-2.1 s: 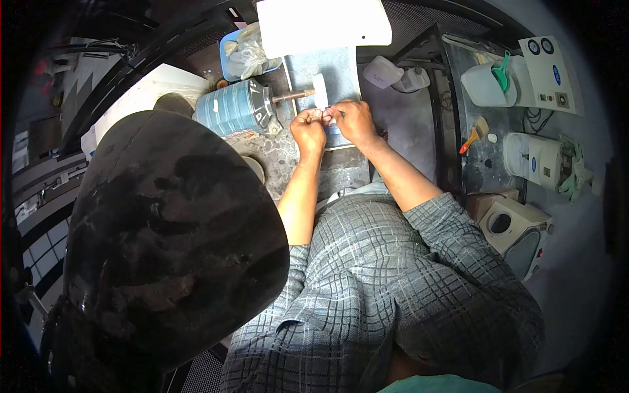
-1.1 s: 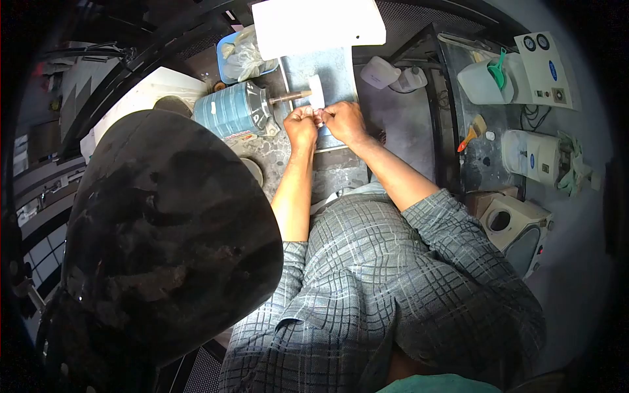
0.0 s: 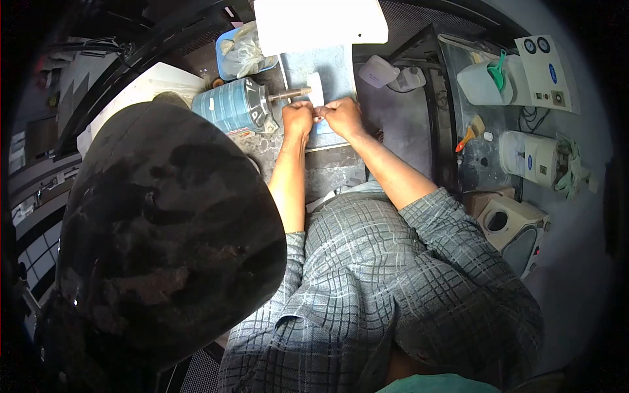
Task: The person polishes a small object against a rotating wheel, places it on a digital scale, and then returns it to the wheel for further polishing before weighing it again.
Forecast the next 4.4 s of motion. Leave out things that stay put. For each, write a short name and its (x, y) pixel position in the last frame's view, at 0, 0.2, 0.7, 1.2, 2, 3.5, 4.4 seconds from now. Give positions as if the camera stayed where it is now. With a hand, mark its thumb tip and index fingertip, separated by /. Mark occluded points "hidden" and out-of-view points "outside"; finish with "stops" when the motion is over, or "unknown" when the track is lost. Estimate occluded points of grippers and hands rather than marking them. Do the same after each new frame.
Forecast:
right hand: (319, 106)/(322, 112) (319, 109)/(322, 110) (327, 108)/(330, 110) (324, 109)/(326, 108) (321, 110)/(322, 110) (335, 100)/(335, 102) (333, 101)/(333, 103)

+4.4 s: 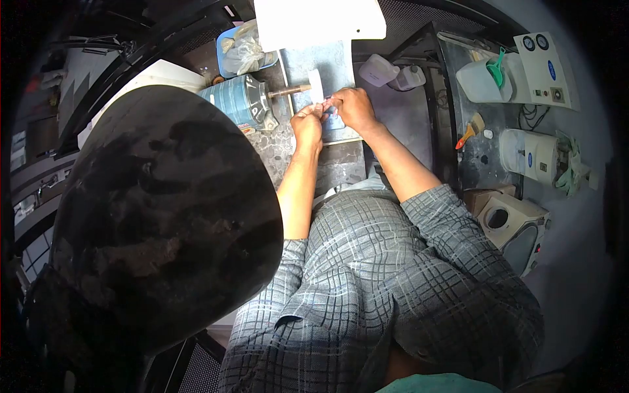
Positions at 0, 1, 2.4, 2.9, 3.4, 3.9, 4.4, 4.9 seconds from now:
small pink denture: (326, 104) (319, 110) (314, 109) (317, 108) stops
right hand: (333, 98)/(333, 100) (323, 106)/(326, 109) (320, 107)/(321, 107) (319, 105)/(323, 106) (324, 106)/(326, 105) (324, 109)/(327, 110) (319, 104)/(322, 109) (318, 106)/(323, 110)

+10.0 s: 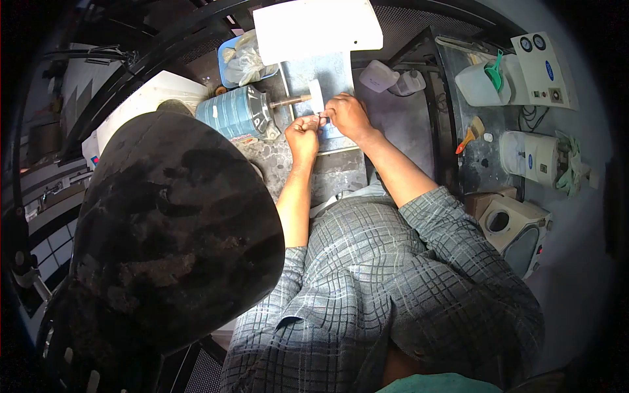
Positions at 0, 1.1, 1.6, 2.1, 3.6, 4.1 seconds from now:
small pink denture: (323, 115) (315, 115) (320, 116) (321, 116) (290, 156) (292, 166)
left hand: (315, 115)/(319, 115) (310, 113)/(311, 113) (314, 114)/(317, 115) (315, 114)/(318, 115) (285, 159)/(286, 151) (291, 170)/(289, 162)
right hand: (326, 108)/(330, 110) (322, 112)/(330, 115) (325, 110)/(331, 113) (325, 110)/(331, 112) (304, 153)/(310, 150) (306, 165)/(313, 160)

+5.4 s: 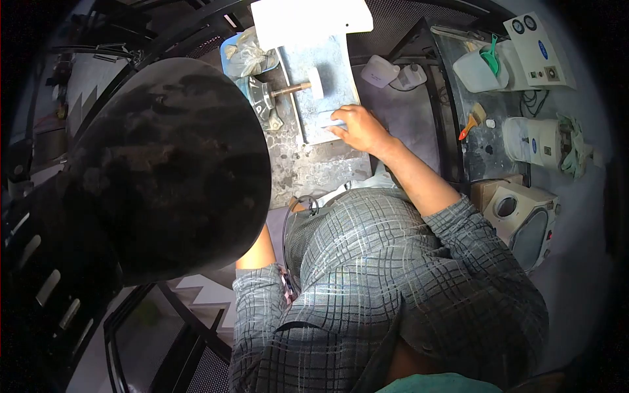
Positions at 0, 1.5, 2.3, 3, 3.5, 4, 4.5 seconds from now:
small pink denture: hidden hidden hidden (253, 162) (252, 161) (297, 129) (322, 106)
light blue polishing compound bar: (332, 123) (325, 105) (332, 101) (332, 101) (331, 101) (323, 116) (329, 114)
left hand: (250, 153)/(245, 156) (256, 159)/(252, 159) (255, 158)/(251, 159) (257, 157)/(252, 159) (257, 156)/(252, 159) (287, 122)/(290, 121) (315, 99)/(317, 100)
right hand: (332, 126)/(336, 117) (316, 111)/(335, 101) (325, 108)/(342, 97) (324, 108)/(342, 98) (325, 109)/(342, 96) (322, 115)/(318, 101) (331, 98)/(332, 102)

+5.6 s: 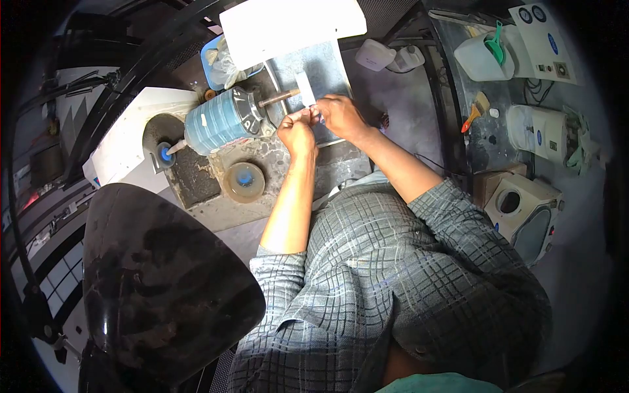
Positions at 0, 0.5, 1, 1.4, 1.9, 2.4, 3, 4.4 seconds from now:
right hand: (324, 108)/(321, 107) (325, 109)/(324, 107) (322, 106)/(323, 105) (331, 125)/(325, 105) (317, 108)/(315, 110) stops

